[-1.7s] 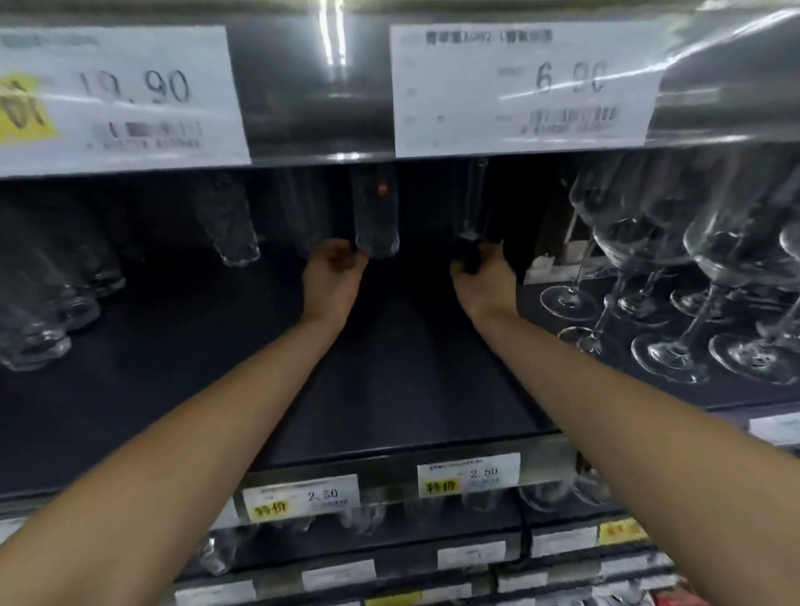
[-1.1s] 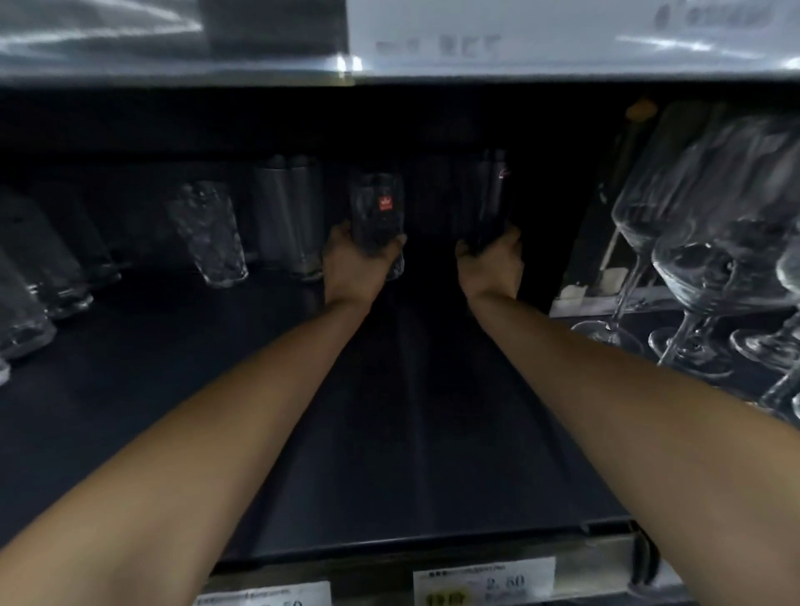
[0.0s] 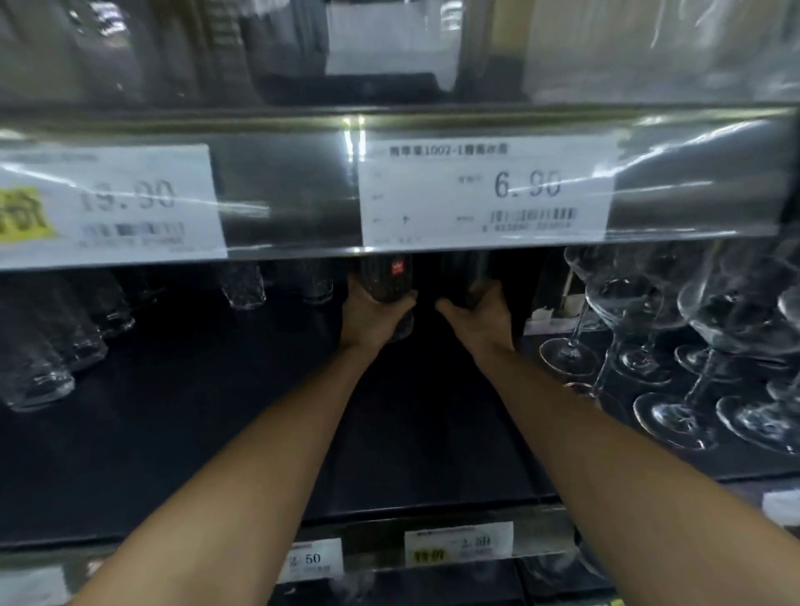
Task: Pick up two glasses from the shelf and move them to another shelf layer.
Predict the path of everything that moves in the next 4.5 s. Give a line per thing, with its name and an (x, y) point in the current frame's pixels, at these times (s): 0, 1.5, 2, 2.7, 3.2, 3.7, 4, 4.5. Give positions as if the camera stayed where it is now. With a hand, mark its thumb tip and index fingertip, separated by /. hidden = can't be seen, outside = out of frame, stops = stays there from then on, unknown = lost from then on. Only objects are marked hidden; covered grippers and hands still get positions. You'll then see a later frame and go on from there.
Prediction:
tall gold-rimmed glass: (465, 277) hidden hidden hidden hidden hidden hidden outside

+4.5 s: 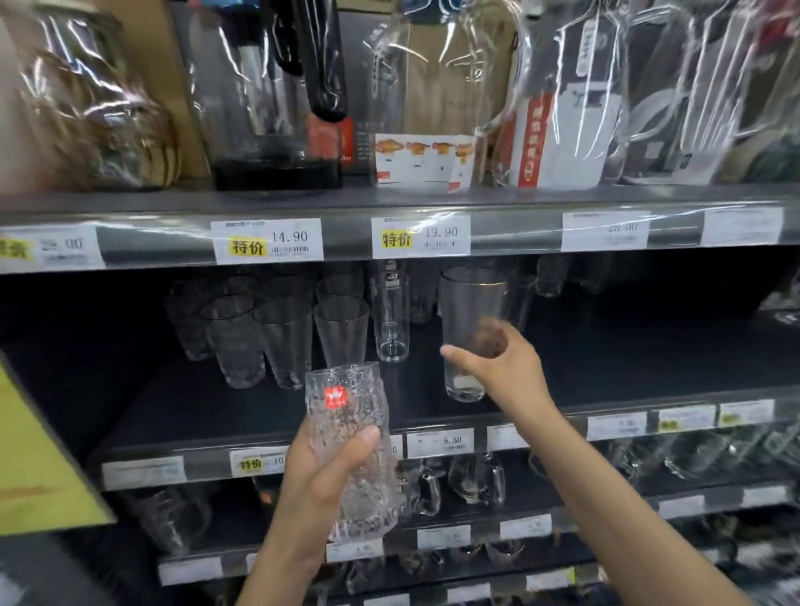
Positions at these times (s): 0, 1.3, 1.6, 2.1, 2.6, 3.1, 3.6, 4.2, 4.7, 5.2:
textured glass with red sticker: (355, 451) (359, 430) (357, 435) (360, 434) (364, 443) (413, 409) (483, 344) (476, 331) (478, 324) (475, 322)
tall gold-rimmed glass: (471, 334) (432, 305) (432, 301) (432, 301) (432, 300) stops
left hand: (386, 437)/(370, 400) (392, 417)/(368, 383) (391, 423)/(367, 386) (394, 421)/(368, 384) (396, 431)/(370, 393) (454, 392)/(416, 369) (516, 336)/(475, 320) (502, 333)/(465, 312) (504, 325)/(477, 306) (499, 324)/(472, 310)
right hand: (443, 346)/(474, 325) (423, 342)/(444, 334) (424, 335)/(441, 335) (421, 334)/(443, 328) (427, 332)/(443, 330) (461, 374)/(468, 365) (556, 423)/(550, 383) stops

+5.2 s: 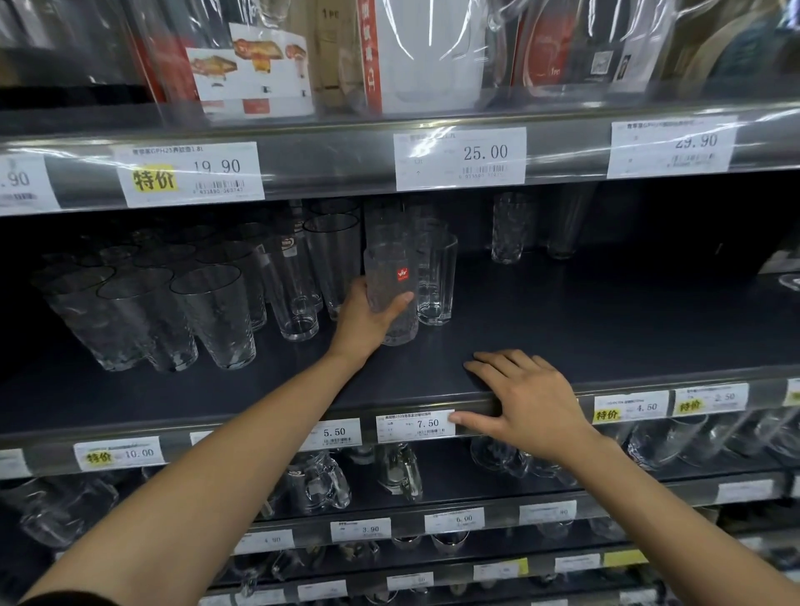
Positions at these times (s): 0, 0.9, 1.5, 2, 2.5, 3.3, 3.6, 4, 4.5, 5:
diamond-patterned glass: (509, 227) (509, 227) (509, 227) (509, 227) (509, 227) (511, 226) (522, 239) (550, 269) (590, 333) outside
tall gold-rimmed glass: (568, 222) (568, 222) (568, 222) (568, 222) (568, 222) (576, 216) (588, 234) (631, 255) (698, 275) (702, 470)
left hand: (410, 295)/(386, 279) (391, 345)/(379, 339) (529, 327)/(529, 325) (582, 288)/(560, 281) (546, 257)/(519, 253) (530, 235)/(501, 228) (540, 252)/(510, 239) (582, 273)/(538, 267) (628, 320)/(569, 312) (673, 605)/(482, 593)
right hand: (454, 410)/(473, 364) (452, 411)/(469, 366) (594, 343)/(592, 338) (626, 297)/(627, 290) (590, 247)/(594, 242) (559, 227)/(566, 224) (568, 238)/(576, 231) (610, 253)/(602, 258) (690, 267)/(655, 302) (730, 488)/(635, 515)

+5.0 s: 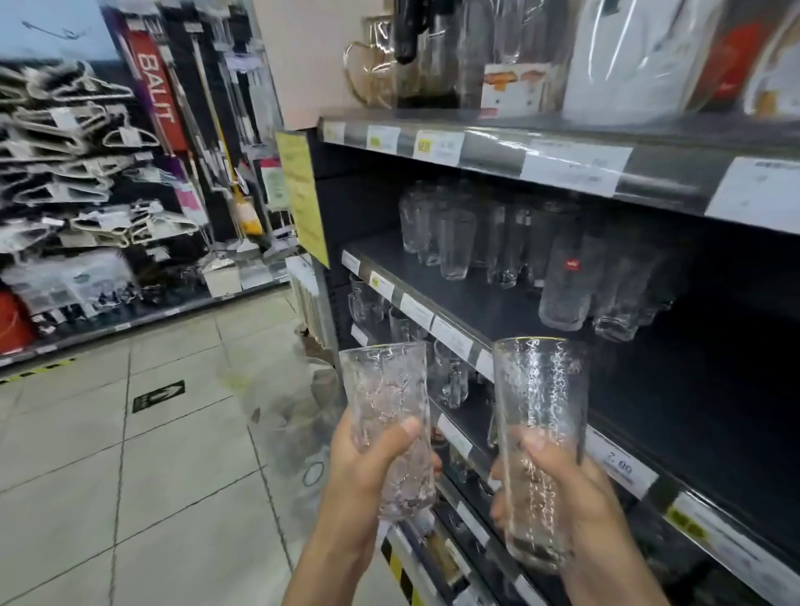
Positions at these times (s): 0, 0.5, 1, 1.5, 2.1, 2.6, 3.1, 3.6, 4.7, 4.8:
diamond-patterned glass: (391, 430) (320, 340) (372, 285) (417, 248) (422, 249) (426, 256) (427, 256) (424, 255) (428, 256) (417, 254)
tall gold-rimmed glass: (541, 450) (416, 337) (434, 296) (483, 263) (495, 262) (501, 260) (508, 259) stops
left hand: (424, 426)/(396, 387) (330, 322)/(332, 317) (378, 279)/(394, 277) (429, 247)/(432, 239) (426, 254)/(437, 241) (430, 258)/(442, 247) (434, 256)/(443, 243) (428, 253)/(442, 244) (438, 262)/(437, 246) (428, 254)/(430, 245)
right hand: (517, 441)/(491, 445) (396, 325)/(399, 333) (415, 291)/(447, 289) (457, 263)/(493, 271) (473, 266)/(509, 274) (480, 267)/(521, 273) (486, 273)/(529, 272) (494, 272)/(526, 279) (476, 293)/(501, 296) (470, 298)/(491, 300)

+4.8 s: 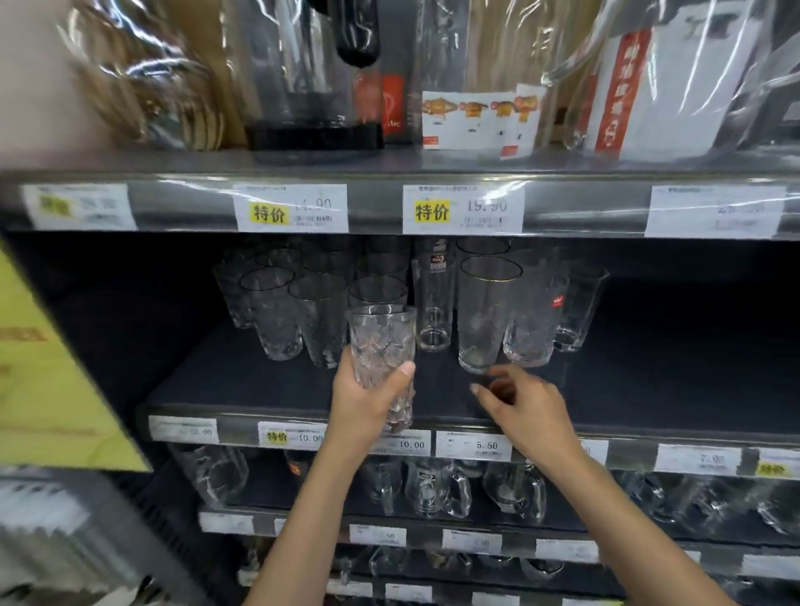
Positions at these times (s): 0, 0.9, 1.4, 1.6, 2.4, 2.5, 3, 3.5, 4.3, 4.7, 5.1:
diamond-patterned glass: (384, 367) (197, 335) (221, 319) (221, 318) (223, 312) (222, 312) (222, 311) (218, 306) (240, 318) stops
left hand: (416, 362)/(389, 345) (228, 337)/(180, 319) (243, 330)/(211, 308) (242, 330)/(216, 305) (235, 326)/(219, 309) (236, 325)/(220, 307) (235, 325)/(210, 307) (223, 343)/(202, 306) (571, 356)/(534, 354) (561, 350)/(500, 323) (544, 346)/(494, 322)
right hand: (472, 385)/(485, 373) (350, 428)/(386, 395) (347, 427)/(385, 391) (347, 428)/(385, 391) (347, 427)/(385, 392) (347, 427)/(385, 392) (347, 428)/(385, 393) (347, 430)/(374, 393) (599, 350)/(607, 344) (576, 340)/(588, 315) (567, 342)/(575, 317)

